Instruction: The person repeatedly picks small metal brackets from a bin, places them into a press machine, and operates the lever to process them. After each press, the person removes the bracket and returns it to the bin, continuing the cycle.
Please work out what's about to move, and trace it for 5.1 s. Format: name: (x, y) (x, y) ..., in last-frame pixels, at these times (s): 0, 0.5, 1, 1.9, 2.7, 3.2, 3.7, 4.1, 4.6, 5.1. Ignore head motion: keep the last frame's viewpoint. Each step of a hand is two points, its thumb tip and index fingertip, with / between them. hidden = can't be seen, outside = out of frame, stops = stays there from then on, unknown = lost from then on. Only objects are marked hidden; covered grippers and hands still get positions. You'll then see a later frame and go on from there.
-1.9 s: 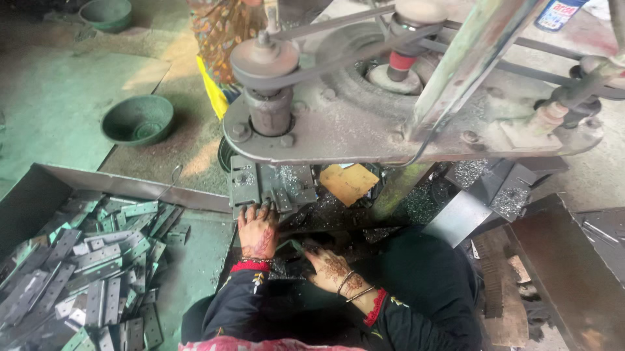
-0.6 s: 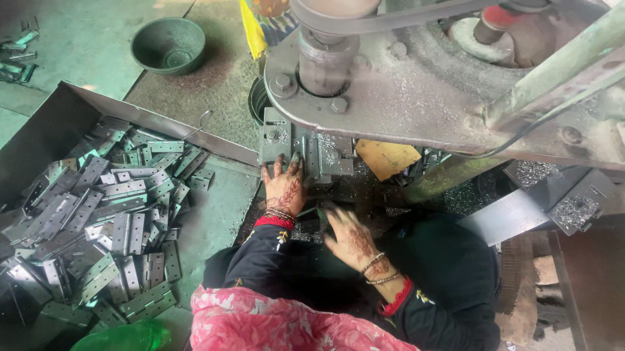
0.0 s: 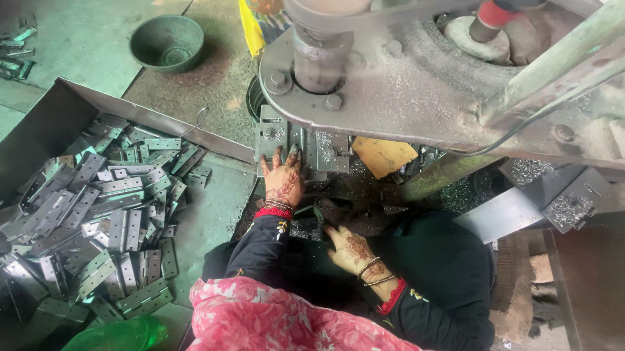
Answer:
bent metal press lever: (317, 214) (318, 213) (317, 213) (321, 219) (316, 218) (320, 218) (303, 213) stops
metal hinge bracket: (295, 146) (296, 141) (296, 138) (294, 132) (292, 131) (291, 129) (205, 181) hidden hidden hidden
metal hinge bracket: hidden hidden hidden hidden hidden hidden hidden hidden (163, 263) (178, 257)
left hand: (301, 175)/(301, 151) (299, 167)/(300, 145) (296, 164)/(300, 142) (294, 152)/(299, 134) (298, 157)/(297, 138) (296, 151)/(299, 132) (223, 191)/(212, 177) (191, 267)/(178, 258) (175, 274)/(168, 264) (189, 259)/(188, 245)
right hand: (330, 253)/(327, 228) (330, 251)/(326, 229) (329, 249)/(325, 227) (331, 259)/(324, 233) (327, 249)/(323, 229) (334, 258)/(326, 234) (321, 243)/(316, 224) (319, 245)/(314, 226) (319, 247)/(314, 228) (313, 250)/(310, 231)

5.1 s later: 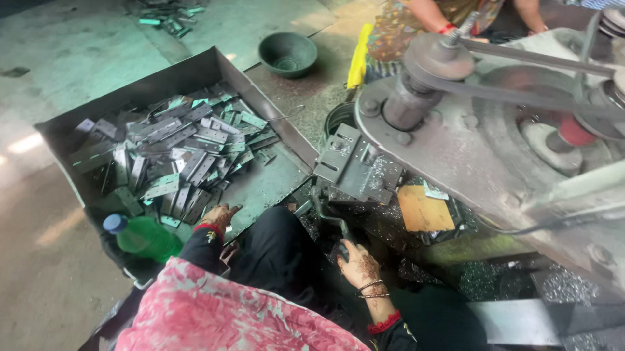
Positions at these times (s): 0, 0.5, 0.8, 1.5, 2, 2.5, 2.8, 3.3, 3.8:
metal hinge bracket: (228, 210) (341, 181) (357, 179) (347, 171) (348, 168) (350, 163) (350, 163) (351, 164) (352, 169)
left hand: (236, 215)/(239, 205) (329, 189)/(339, 183) (335, 205)/(341, 190) (341, 189)/(343, 178) (340, 185)/(347, 168) (346, 170)/(351, 157) (342, 177)/(349, 164) (348, 171)/(354, 156) (345, 191)/(345, 177)
right hand: (338, 258)/(343, 241) (338, 261)/(343, 247) (337, 258)/(343, 245) (336, 265)/(339, 245) (335, 261)/(341, 244) (335, 263)/(340, 242) (334, 273)/(339, 251) (332, 275)/(337, 254) (337, 257)/(343, 241)

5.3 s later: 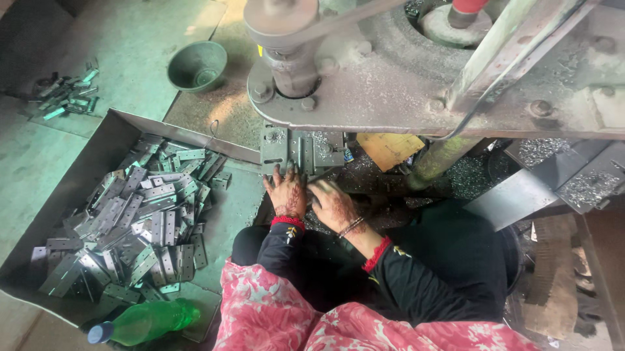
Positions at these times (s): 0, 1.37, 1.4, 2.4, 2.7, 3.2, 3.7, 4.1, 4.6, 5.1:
metal hinge bracket: (297, 156) (294, 141) (294, 137) (295, 138) (296, 131) (292, 123) (237, 168) hidden hidden hidden
left hand: (301, 186)/(296, 165) (292, 151)/(294, 135) (292, 151)/(294, 136) (295, 141)/(295, 135) (296, 142)/(296, 125) (295, 143)/(295, 124) (250, 173)/(242, 162) (194, 235)/(183, 229) (174, 247)/(165, 245) (205, 246)/(198, 242)
right hand: (315, 201)/(310, 185) (332, 247)/(326, 225) (332, 246)/(327, 225) (330, 248)/(327, 226) (331, 241)/(327, 220) (335, 245)/(330, 225) (330, 233)/(327, 213) stops

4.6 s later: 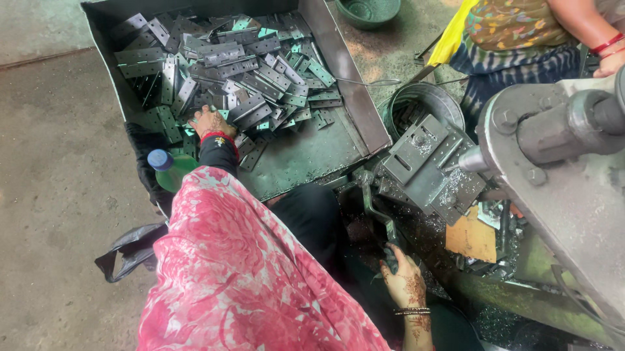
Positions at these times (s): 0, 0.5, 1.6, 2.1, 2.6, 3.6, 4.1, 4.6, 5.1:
bent metal press lever: (389, 223) (391, 227) (398, 230) (405, 231) (401, 232) (393, 234) (393, 235) (390, 237) (407, 248)
metal hinge bracket: hidden (248, 132) (379, 151) (416, 181) (412, 168) (421, 165) (418, 158) (414, 159) (423, 181)
left hand: (230, 129)/(223, 119) (254, 154)/(250, 144) (362, 145)/(362, 131) (390, 216)/(402, 201) (396, 189)/(403, 171) (402, 174)/(418, 163) (409, 165)/(422, 153) (413, 158)/(423, 146) (411, 202)/(412, 178)
right hand: (381, 263)/(389, 243) (381, 263)/(388, 244) (373, 258)/(382, 240) (377, 255)/(384, 241) (372, 257)/(379, 243) (364, 270)/(374, 250) (361, 272)/(372, 252) (362, 273)/(373, 252) (379, 275)/(384, 257)

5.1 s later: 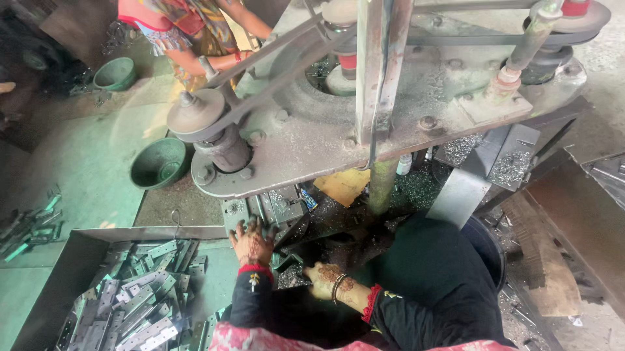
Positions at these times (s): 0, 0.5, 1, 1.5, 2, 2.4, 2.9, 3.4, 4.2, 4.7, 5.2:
metal hinge bracket: (262, 213) (267, 231) (269, 220) (259, 223) (259, 211) (259, 209) (258, 211) (257, 208) (255, 205) (254, 204) (256, 198)
left hand: (272, 230)/(258, 219) (271, 250)/(266, 233) (248, 234)/(243, 225) (271, 249)/(261, 227) (265, 226)/(257, 212) (266, 222)/(261, 214) (263, 230)/(256, 213) (261, 232)/(258, 217) (258, 225)/(255, 205) (254, 215)/(252, 198) (255, 206)/(255, 196)
right hand: (313, 290)/(306, 274) (314, 283)/(306, 255) (284, 221)/(283, 209) (280, 238)/(266, 224) (311, 296)/(296, 272) (313, 298)/(304, 278) (314, 296)/(305, 277) (305, 288)/(300, 270) (313, 297)/(305, 277) (312, 300)/(303, 277) (311, 293)/(306, 275)

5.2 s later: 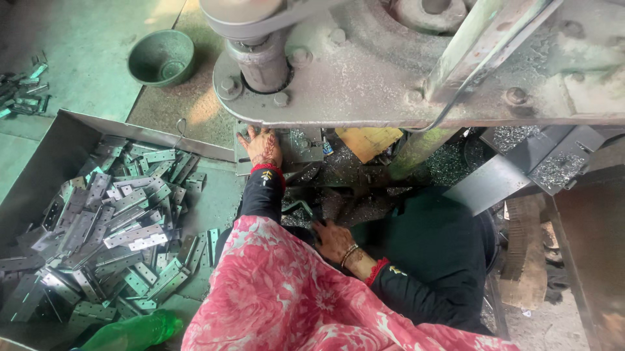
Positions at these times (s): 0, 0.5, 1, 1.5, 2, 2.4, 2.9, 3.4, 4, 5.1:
metal hinge bracket: (273, 134) (251, 159) hidden hidden hidden hidden hidden hidden hidden hidden
metal hinge bracket: hidden hidden hidden (180, 242) (187, 204) (275, 161) (277, 154) (278, 153) (276, 150) (269, 140)
left hand: (271, 142)/(272, 131) (260, 177)/(254, 156) (202, 263)/(190, 253) (196, 250)/(188, 233) (191, 214)/(177, 195) (260, 162)/(248, 138) (278, 182)/(275, 158) (276, 179)/(274, 154) (275, 173)/(272, 147) (270, 149)/(274, 132)

